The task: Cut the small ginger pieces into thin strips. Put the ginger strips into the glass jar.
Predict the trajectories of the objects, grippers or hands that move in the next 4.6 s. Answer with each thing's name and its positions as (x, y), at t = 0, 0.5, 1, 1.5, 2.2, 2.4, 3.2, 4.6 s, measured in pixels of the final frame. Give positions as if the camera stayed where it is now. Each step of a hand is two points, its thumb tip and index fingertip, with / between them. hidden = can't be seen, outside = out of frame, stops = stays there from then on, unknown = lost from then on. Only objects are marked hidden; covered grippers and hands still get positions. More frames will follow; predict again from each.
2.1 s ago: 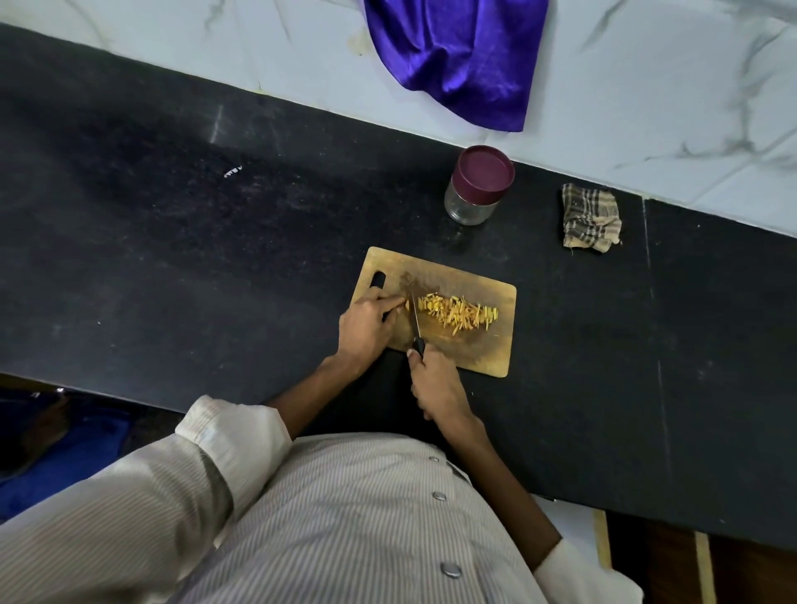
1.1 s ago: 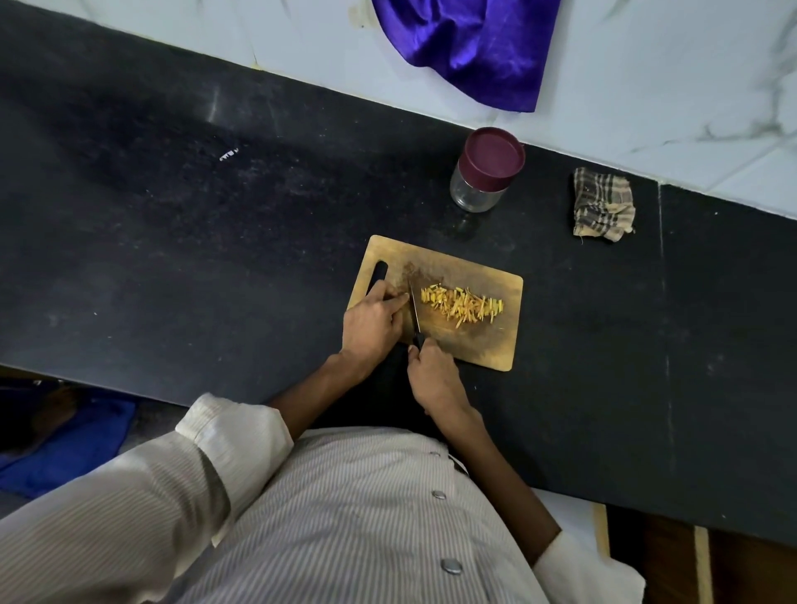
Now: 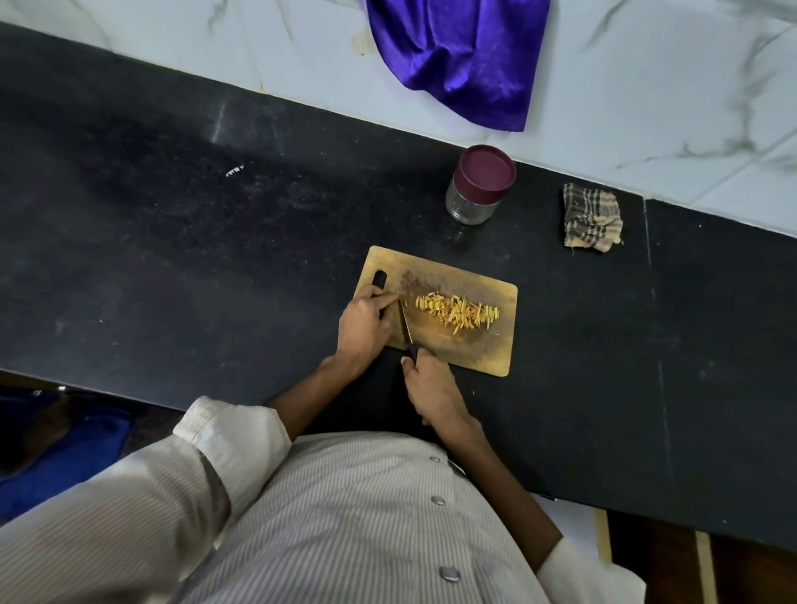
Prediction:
small knife with black handle: (411, 344) (442, 342) (468, 348) (581, 358) (578, 359) (575, 359) hidden (558, 356)
clear glass jar: (473, 199) (473, 199) (473, 199) (473, 199) (473, 199) (473, 199) (470, 198) (422, 281)
maroon jar lid: (484, 172) (484, 172) (484, 172) (484, 172) (484, 172) (484, 172) (483, 170) (461, 290)
left hand: (387, 306)/(394, 294) (386, 306)/(395, 293) (410, 304)/(424, 289) (494, 312)/(502, 290) (506, 322)/(514, 298) (499, 320)/(511, 299) (446, 214)/(439, 171) (438, 253)/(437, 258)
right hand: (401, 354)/(407, 365) (437, 342)/(439, 351) (453, 348)/(457, 355) (551, 352)/(561, 360) (540, 354)/(566, 353) (544, 350)/(566, 353) (469, 190)/(506, 160) (466, 279)/(478, 266)

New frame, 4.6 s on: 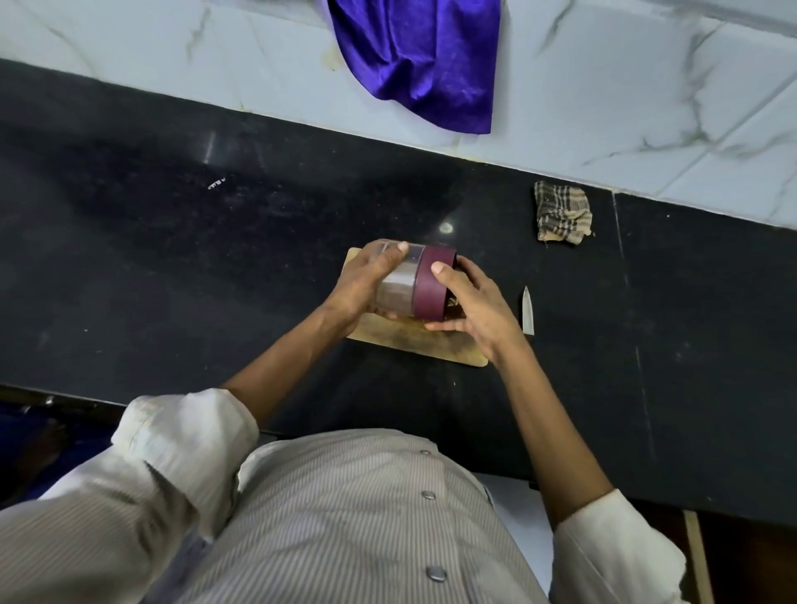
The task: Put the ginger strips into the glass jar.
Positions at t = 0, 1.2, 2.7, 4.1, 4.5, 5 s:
clear glass jar: (398, 278) (400, 287) (395, 290) (499, 305) (496, 298) (421, 283)
maroon jar lid: (435, 283) (437, 293) (432, 296) (587, 343) (588, 347) (590, 352)
left hand: (405, 245)/(408, 252) (405, 246)/(416, 264) (399, 250)/(409, 265) (542, 276)/(529, 292) (533, 268)/(521, 284) (422, 244)/(440, 258)
right hand: (433, 267)/(448, 258) (434, 281)/(455, 256) (428, 295)/(453, 260) (558, 357)/(606, 318) (558, 356)/(605, 313) (417, 296)/(453, 253)

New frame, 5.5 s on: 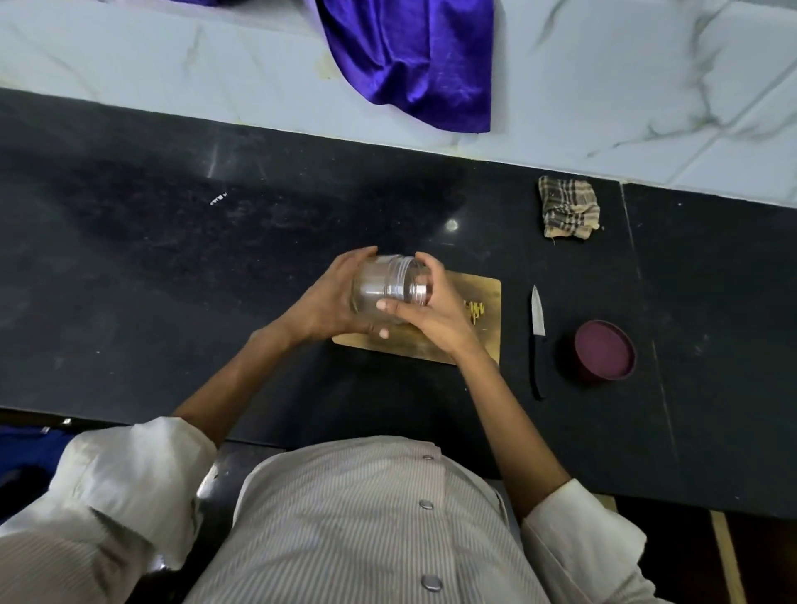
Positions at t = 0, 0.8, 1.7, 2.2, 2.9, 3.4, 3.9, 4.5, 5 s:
clear glass jar: (389, 289) (381, 287) (380, 284) (378, 283) stops
bunch of ginger strips: (471, 310) (471, 310) (471, 310) (443, 308) (438, 309) (438, 309) (437, 307) (417, 290) (432, 308)
left hand: (392, 333)/(374, 248) (380, 327)/(373, 250) (380, 323)/(371, 247) stops
right hand: (374, 306)/(414, 255) (484, 324)/(486, 306) (465, 314)/(462, 310) (467, 296)/(464, 291) (456, 286)/(449, 274) (436, 329)/(453, 298) (460, 317)/(457, 310) (397, 276)/(400, 262) (452, 308)/(459, 291)

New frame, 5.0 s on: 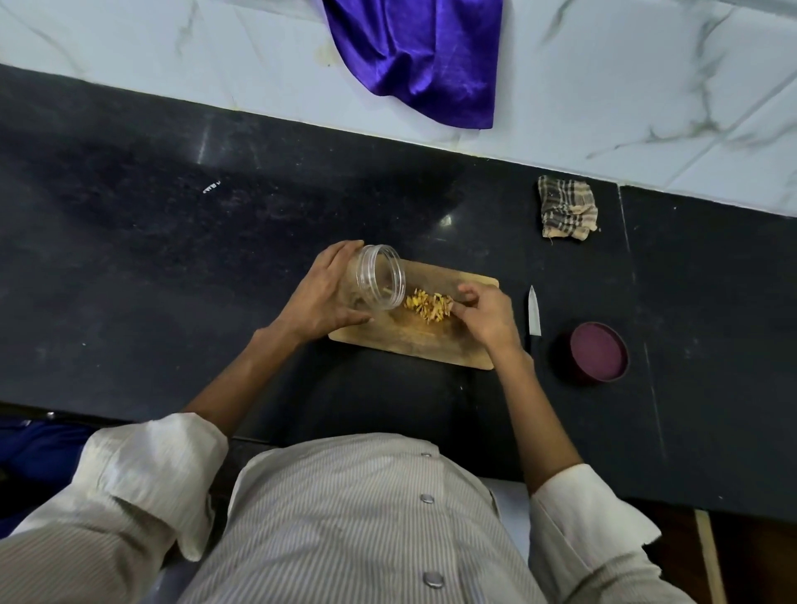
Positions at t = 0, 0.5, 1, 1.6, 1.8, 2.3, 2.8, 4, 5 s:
bunch of ginger strips: (430, 305) (428, 303) (432, 304) (424, 306) (424, 306) (426, 302) (431, 303) (425, 301) (402, 282)
right hand: (450, 307)/(457, 289) (438, 312)/(441, 299) (459, 300)/(457, 290) (404, 266)/(396, 254) (451, 275)/(444, 272) (432, 313)/(434, 289) (452, 305)/(447, 294) (413, 316)/(428, 283) (389, 266)/(385, 255)

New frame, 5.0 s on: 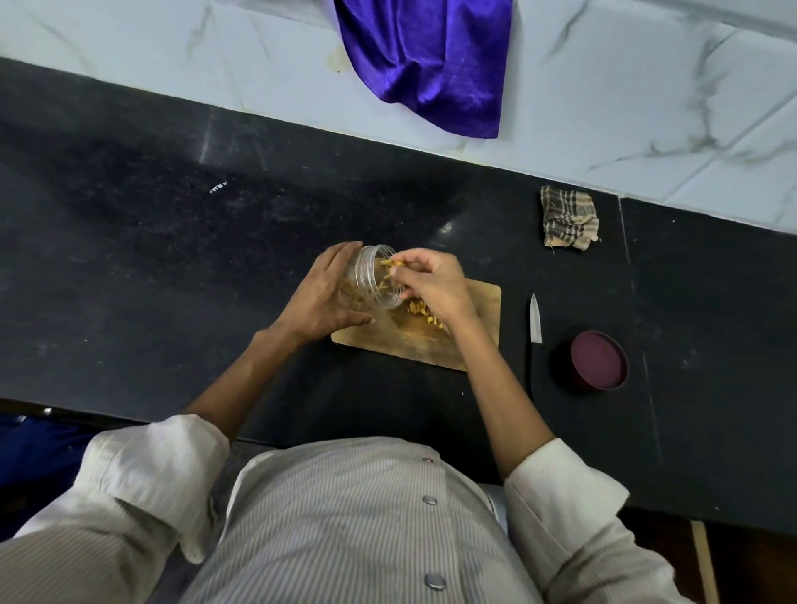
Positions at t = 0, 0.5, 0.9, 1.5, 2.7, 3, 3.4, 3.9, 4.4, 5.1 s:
bunch of ginger strips: (407, 286) (427, 311) (423, 307) (432, 303) (434, 311) (420, 310) (427, 312) (444, 306) (366, 290) (369, 293)
left hand: (373, 320)/(359, 242) (367, 318)/(350, 242) (369, 319)/(351, 241) (365, 318)/(348, 241) (361, 315)/(342, 238) (366, 316)/(349, 239) stops
right hand: (394, 270)/(390, 260) (446, 313)/(453, 297) (429, 312)/(429, 299) (443, 294)/(441, 289) (460, 307)/(431, 285) (421, 306)/(415, 288) (437, 329)/(426, 307) (448, 305)/(447, 292) (411, 274)/(405, 261) (455, 330)/(428, 313)

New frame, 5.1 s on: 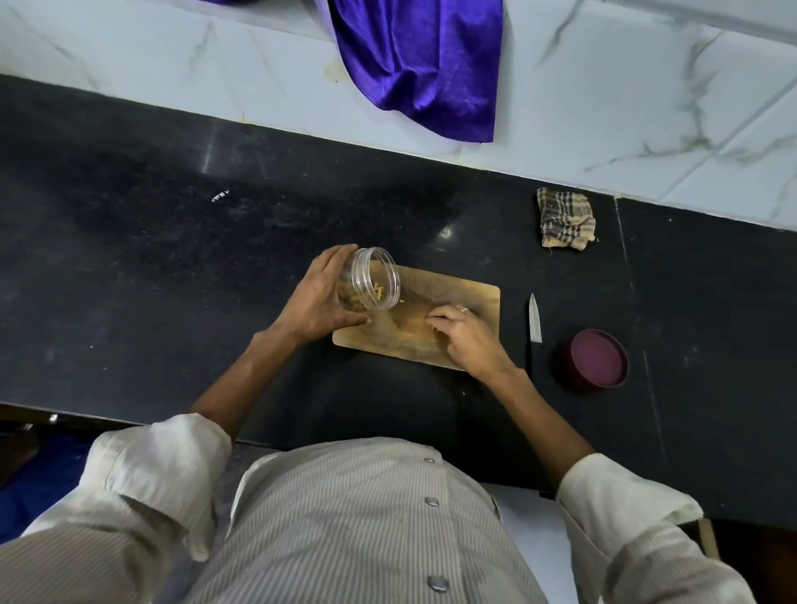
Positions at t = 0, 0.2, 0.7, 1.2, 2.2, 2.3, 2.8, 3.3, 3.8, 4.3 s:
clear glass jar: (367, 280) (370, 283) (368, 281) (370, 282) (364, 281) (367, 282) (458, 300) (502, 311) (465, 298) (406, 281)
maroon jar lid: (596, 359) (596, 359) (596, 359) (596, 359) (596, 359) (596, 359) (599, 357) (602, 356) (566, 320) (445, 280)
bunch of ginger strips: (369, 295) (373, 296) (370, 294) (373, 295) (369, 293) (373, 293) (458, 311) (503, 319) (466, 309) (396, 291)
left hand: (370, 321)/(353, 244) (372, 323)/(356, 247) (371, 321)/(355, 245) (372, 322)/(357, 245) (367, 321)/(350, 244) (370, 321)/(354, 245) (453, 342)/(454, 261) (495, 353)/(501, 273) (462, 341)/(459, 259) (406, 323)/(403, 241)
right hand: (455, 331)/(428, 314) (473, 322)/(451, 307) (444, 322)/(429, 304) (443, 341)/(443, 339) (411, 274)/(407, 267) (422, 275)/(416, 269) (561, 335)/(567, 312) (569, 369)/(611, 327) (553, 322)/(572, 282) (439, 301)/(450, 244)

